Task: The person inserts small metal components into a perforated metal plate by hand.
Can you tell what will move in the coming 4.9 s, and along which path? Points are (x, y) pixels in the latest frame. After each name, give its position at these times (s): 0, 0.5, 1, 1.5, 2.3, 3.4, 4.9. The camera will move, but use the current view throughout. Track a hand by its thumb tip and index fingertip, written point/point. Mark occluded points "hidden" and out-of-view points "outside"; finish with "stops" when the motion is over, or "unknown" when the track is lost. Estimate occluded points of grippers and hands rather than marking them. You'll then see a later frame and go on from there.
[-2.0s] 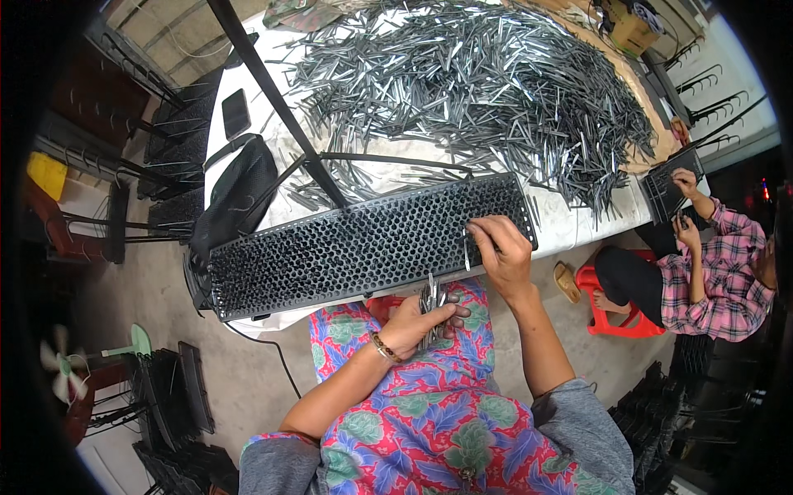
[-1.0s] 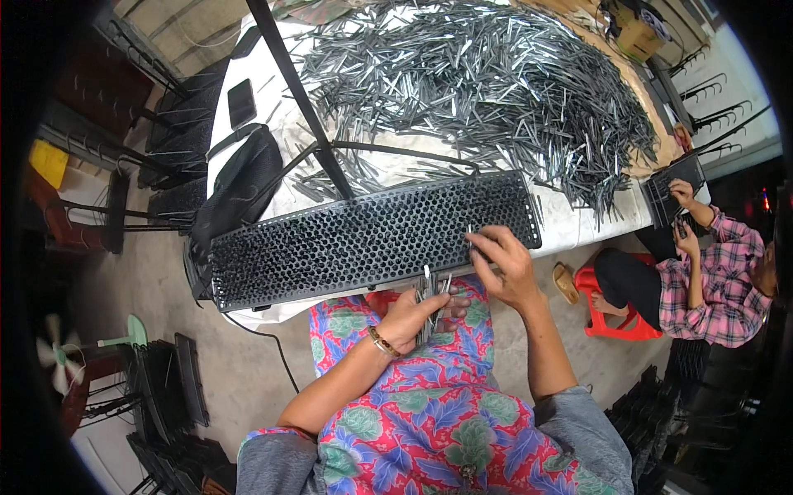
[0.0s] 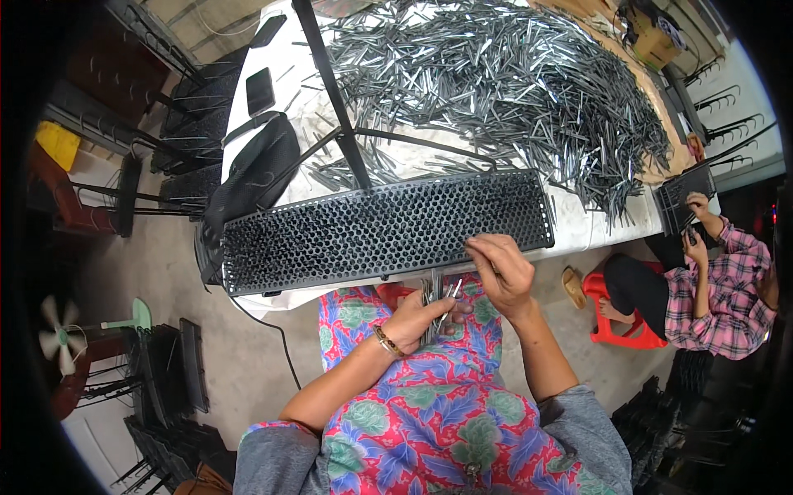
bundle of thin metal strips: (436, 306) (440, 304) (452, 303) (460, 291) (456, 291) (457, 295) (466, 289)
left hand: (451, 297)/(459, 291) (457, 297)/(465, 293) (469, 304)/(476, 302) (479, 287)/(484, 283) (474, 284)/(482, 277) (478, 293)/(483, 290) (487, 288)/(494, 283)
right hand: (473, 251)/(473, 241) (465, 248)/(461, 238) (464, 274)/(460, 263) (508, 218)/(510, 209) (481, 267)/(480, 262) (504, 224)/(506, 217) (485, 263)/(482, 262)

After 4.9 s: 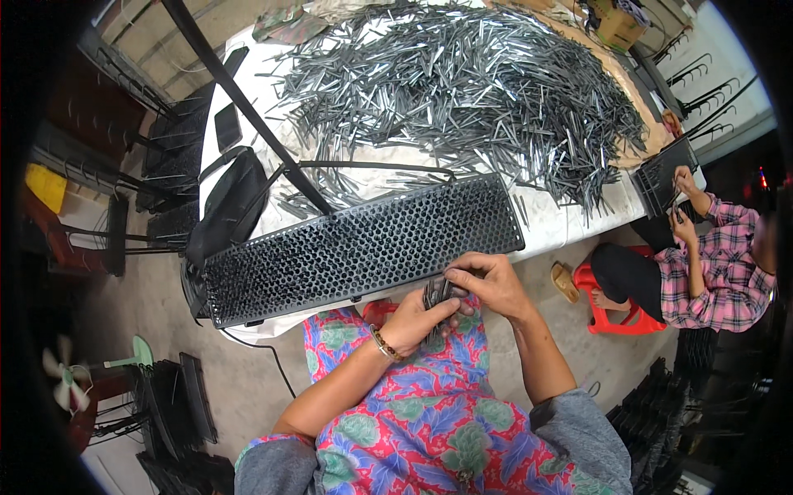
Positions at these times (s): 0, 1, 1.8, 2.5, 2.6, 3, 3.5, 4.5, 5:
right hand: (451, 275)/(449, 274) (487, 215)/(486, 207) (487, 216)/(485, 210) (486, 219)/(486, 213) (485, 219)/(485, 214) (478, 226)/(479, 220) (478, 229)/(479, 219) (486, 230)/(486, 221) (465, 261)/(464, 246)

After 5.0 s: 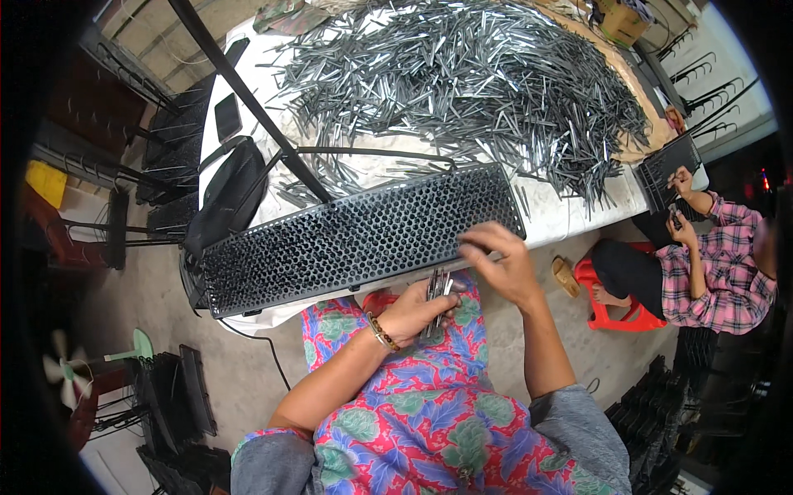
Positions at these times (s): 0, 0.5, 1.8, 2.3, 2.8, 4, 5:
left hand: (459, 295)/(464, 295) (458, 294)/(463, 297) (446, 293)/(461, 293) (437, 288)/(450, 286) (438, 290)/(451, 287) stops
right hand: (466, 250)/(464, 235) (480, 238)/(478, 236) (446, 270)/(444, 273) (465, 218)/(465, 216) (460, 218)/(460, 213) (458, 227)/(462, 221) (449, 237)/(451, 228)

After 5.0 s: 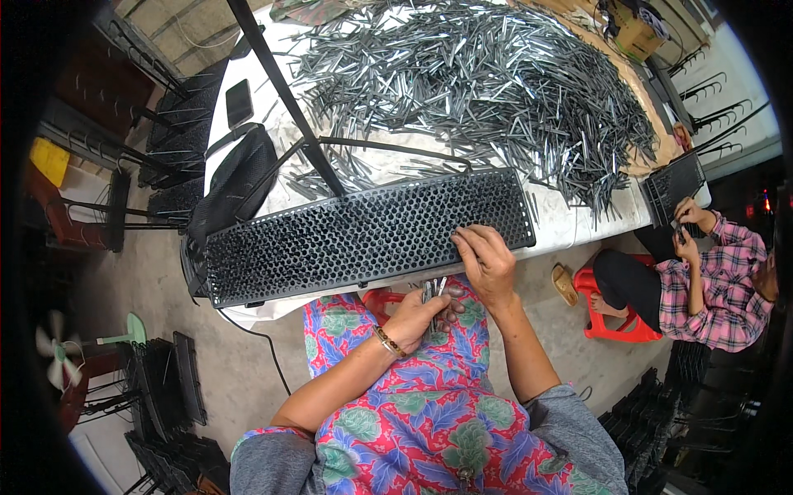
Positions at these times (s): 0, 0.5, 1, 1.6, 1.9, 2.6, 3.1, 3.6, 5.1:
right hand: (462, 238)/(464, 230) (471, 250)/(470, 243) (452, 281)/(449, 281) (471, 231)/(471, 224) (469, 234)/(468, 227) (460, 246)/(460, 235) (454, 260)/(455, 250) (464, 241)/(461, 236) (455, 241)/(454, 234)

